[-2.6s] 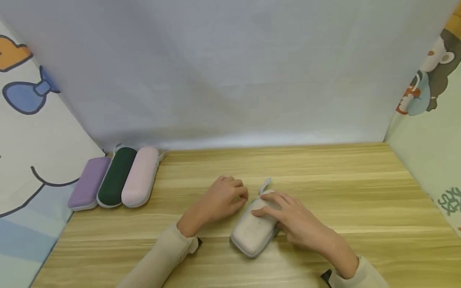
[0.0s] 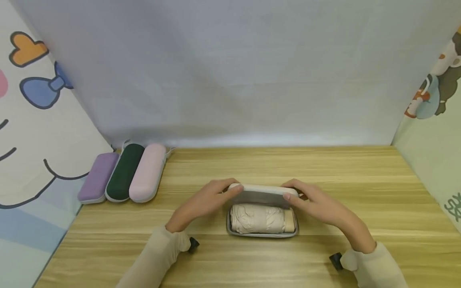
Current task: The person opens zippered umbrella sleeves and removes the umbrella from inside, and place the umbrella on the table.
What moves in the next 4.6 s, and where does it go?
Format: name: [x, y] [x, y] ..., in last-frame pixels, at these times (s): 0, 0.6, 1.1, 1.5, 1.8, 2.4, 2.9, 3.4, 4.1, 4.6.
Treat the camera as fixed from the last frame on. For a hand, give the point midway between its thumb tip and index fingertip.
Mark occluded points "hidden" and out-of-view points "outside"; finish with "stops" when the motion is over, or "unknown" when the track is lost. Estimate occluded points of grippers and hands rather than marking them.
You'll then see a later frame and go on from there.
cream folded umbrella: [262, 219] [262, 219] [262, 219] [262, 219] [262, 222] [263, 222] [262, 224] [261, 225] [261, 169] [251, 148]
left hand: [240, 186] [235, 183] [235, 184] [244, 197] [253, 211] [259, 217] [259, 217] [257, 219] [256, 171] [249, 151]
right hand: [276, 189] [278, 181] [280, 178] [282, 182] [283, 183] [284, 183] [284, 183] [285, 183] [287, 188] [288, 188]

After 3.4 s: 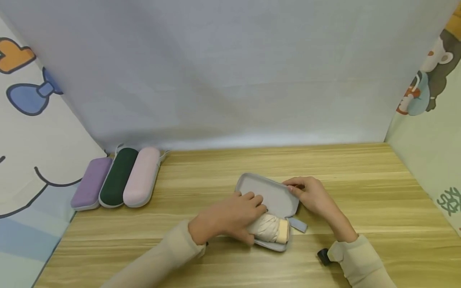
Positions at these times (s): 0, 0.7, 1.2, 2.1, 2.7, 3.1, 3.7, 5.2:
light gray zippered umbrella case: [261, 212] [266, 214] [266, 214] [267, 214] [267, 213] [267, 213] [267, 211] [363, 158]
cream folded umbrella: [256, 226] [255, 170] [245, 149] [239, 149] stops
left hand: [253, 220] [251, 172] [244, 151] [237, 148] [216, 147] [174, 154] [150, 168] [153, 168]
right hand: [280, 183] [283, 188] [283, 188] [282, 188] [283, 187] [283, 187] [283, 186] [389, 164]

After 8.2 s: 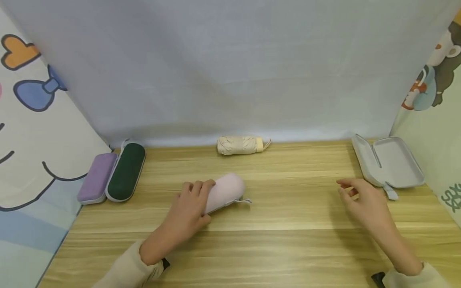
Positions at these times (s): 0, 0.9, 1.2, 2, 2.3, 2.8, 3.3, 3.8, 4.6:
pink zippered umbrella case: [211, 197] [234, 209] stops
left hand: [208, 194] [231, 206] [235, 206] stops
right hand: [330, 184] [281, 203] [272, 208] [258, 214] [257, 215] [260, 216] [262, 215] [268, 213] [271, 212]

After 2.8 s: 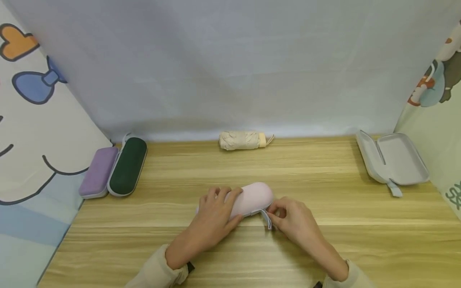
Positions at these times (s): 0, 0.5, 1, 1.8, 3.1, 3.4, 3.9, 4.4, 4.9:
pink zippered umbrella case: [235, 203] [235, 202] [236, 204] [236, 205] [240, 211] stops
right hand: [263, 212] [265, 211] [271, 210] [274, 208] [273, 197] [274, 196] [272, 196] [269, 194] [266, 193]

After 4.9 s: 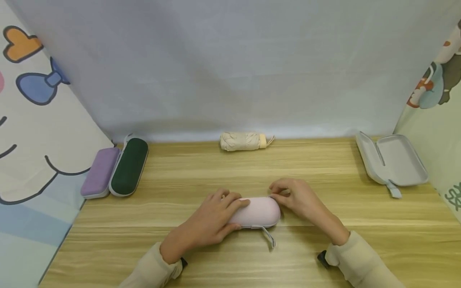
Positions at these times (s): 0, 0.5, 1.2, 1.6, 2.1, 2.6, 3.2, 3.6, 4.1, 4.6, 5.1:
left hand: [243, 210] [243, 211] [242, 214] [242, 214] [242, 215] [241, 210] [238, 204] [237, 203] [233, 202] [235, 198] [233, 192]
right hand: [266, 193] [267, 193] [268, 199] [267, 200] [267, 201] [271, 208] [270, 214] [271, 216] [270, 218] [270, 223] [266, 227]

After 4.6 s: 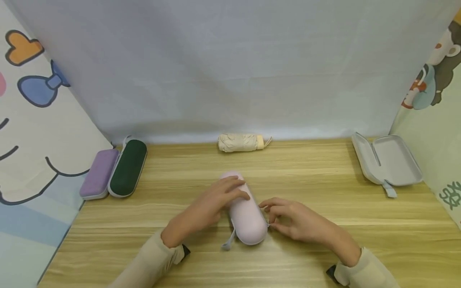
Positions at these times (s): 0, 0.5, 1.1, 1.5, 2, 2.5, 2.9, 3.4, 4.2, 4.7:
left hand: [232, 199] [230, 193] [241, 194] stops
right hand: [267, 223] [263, 226] [256, 229] [257, 229] [256, 224] [255, 219] [255, 215] [255, 211] [255, 205] [255, 200]

